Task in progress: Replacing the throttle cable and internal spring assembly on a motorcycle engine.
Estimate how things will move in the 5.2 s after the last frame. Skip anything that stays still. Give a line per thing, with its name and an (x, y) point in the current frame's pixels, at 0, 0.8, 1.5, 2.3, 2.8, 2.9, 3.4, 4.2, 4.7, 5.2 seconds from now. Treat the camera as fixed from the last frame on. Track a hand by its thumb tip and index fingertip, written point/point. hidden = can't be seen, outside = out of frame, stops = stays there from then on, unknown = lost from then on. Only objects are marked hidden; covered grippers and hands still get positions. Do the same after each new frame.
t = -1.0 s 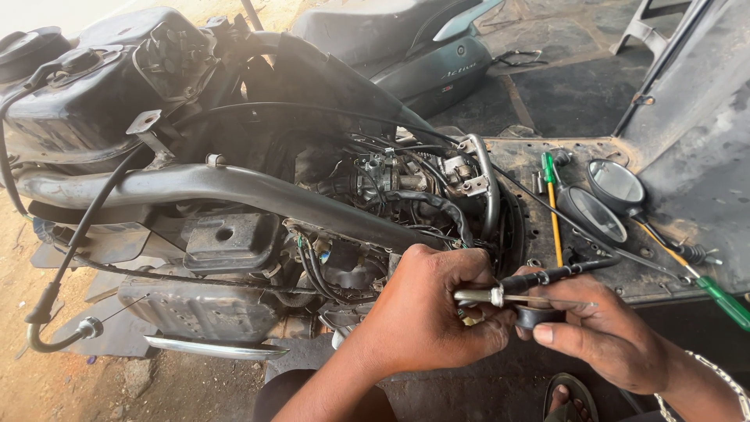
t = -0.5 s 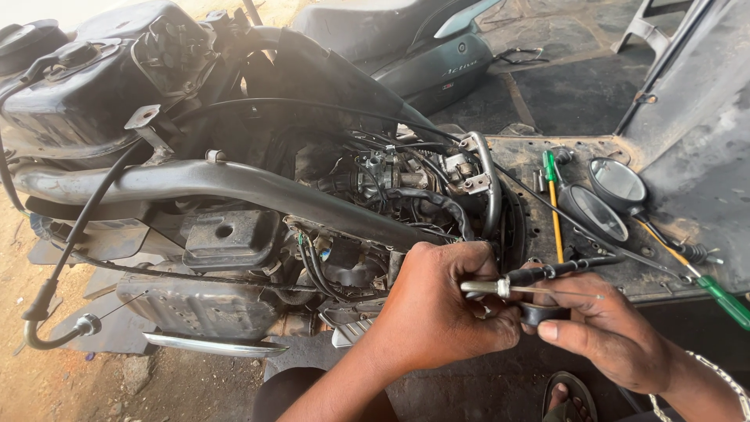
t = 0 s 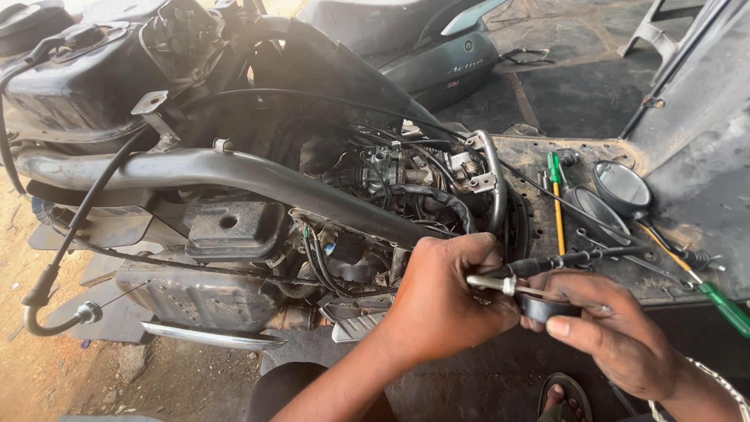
bundle of black throttle cables with metal elbow ends: (509, 281) (507, 278) (509, 276) (524, 292) (516, 281) (512, 279) (517, 289) (504, 278) (506, 284) (495, 270)
left hand: (511, 297)/(481, 287) (508, 304)/(475, 296) (520, 299)/(487, 295) (528, 313)/(505, 293) (513, 301)/(511, 274) (515, 308)/(510, 284) (522, 316)/(505, 292) (522, 304)/(481, 301) (523, 305)/(496, 285) (501, 310)/(480, 300)
right hand: (561, 327)/(541, 322) (548, 329)/(529, 318) (544, 319)/(535, 310) (543, 323)/(527, 292) (544, 323)/(543, 314) (545, 327)/(544, 322) (541, 330)/(520, 295) (543, 317)/(523, 286) (535, 321)/(527, 294) (536, 336)/(525, 323)

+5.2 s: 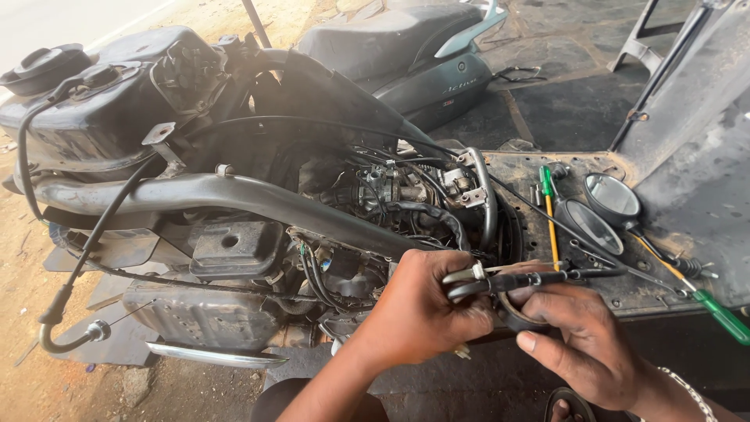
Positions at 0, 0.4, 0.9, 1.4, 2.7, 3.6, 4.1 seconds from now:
black electrical tape roll: (521, 311) (501, 304) (525, 298) (515, 306) hidden hidden hidden
bundle of black throttle cables with metal elbow ends: (480, 278) (463, 259) (454, 254) (467, 263) (513, 237) (487, 209) (496, 239)
left hand: (486, 316)/(467, 307) (480, 302)/(467, 292) (474, 296)/(460, 281) (478, 301)/(469, 291) (479, 240)/(510, 264) (458, 218)/(503, 225) (468, 198)/(503, 237)
right hand: (525, 342)/(515, 330) (514, 309)/(536, 342) (512, 304)/(526, 296) (486, 307)/(483, 304) (531, 265)/(537, 250) (563, 235)/(556, 227) (549, 261)/(548, 243)

